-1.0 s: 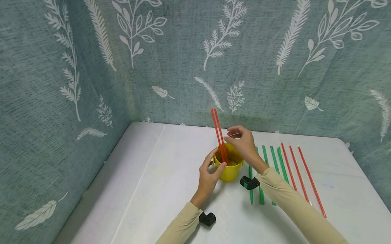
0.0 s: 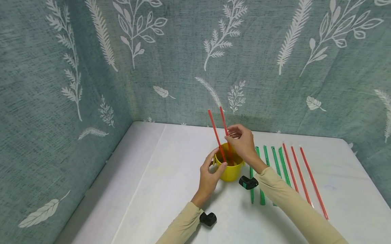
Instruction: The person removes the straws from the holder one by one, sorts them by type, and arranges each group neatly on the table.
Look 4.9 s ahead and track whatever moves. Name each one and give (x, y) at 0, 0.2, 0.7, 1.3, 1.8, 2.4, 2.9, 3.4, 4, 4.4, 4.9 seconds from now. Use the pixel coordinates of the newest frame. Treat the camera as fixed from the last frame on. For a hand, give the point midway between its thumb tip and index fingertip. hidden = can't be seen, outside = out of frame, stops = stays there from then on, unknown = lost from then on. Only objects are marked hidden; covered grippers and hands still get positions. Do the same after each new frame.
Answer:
red straw: (227, 136) (232, 134) (243, 130) (255, 120) (269, 117) (288, 127) (306, 135) (317, 146) (324, 158) (325, 164) (324, 170)
right hand: (221, 132) (225, 130) (238, 124) (251, 114) (265, 113) (284, 120) (299, 125) (309, 134) (315, 146) (315, 151) (313, 157)

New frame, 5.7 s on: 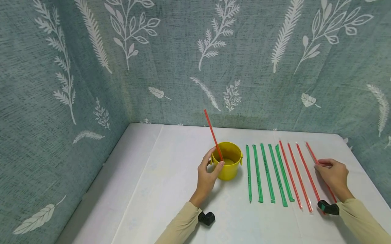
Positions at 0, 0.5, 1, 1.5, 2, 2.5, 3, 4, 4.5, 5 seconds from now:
right hand: (311, 163) (310, 163) (309, 159) (296, 148) (280, 143) (265, 139) (252, 136) (231, 133) (218, 134) (208, 136)

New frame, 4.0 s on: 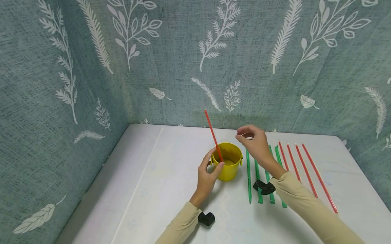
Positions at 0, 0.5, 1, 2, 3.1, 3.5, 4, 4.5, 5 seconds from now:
red straw: (214, 138) (214, 138) (214, 138) (236, 122) (279, 121) (291, 130) (305, 142) (314, 151) (320, 160)
right hand: (231, 134) (219, 134) (209, 137) (231, 117) (273, 116) (285, 123) (297, 133) (304, 140) (308, 146)

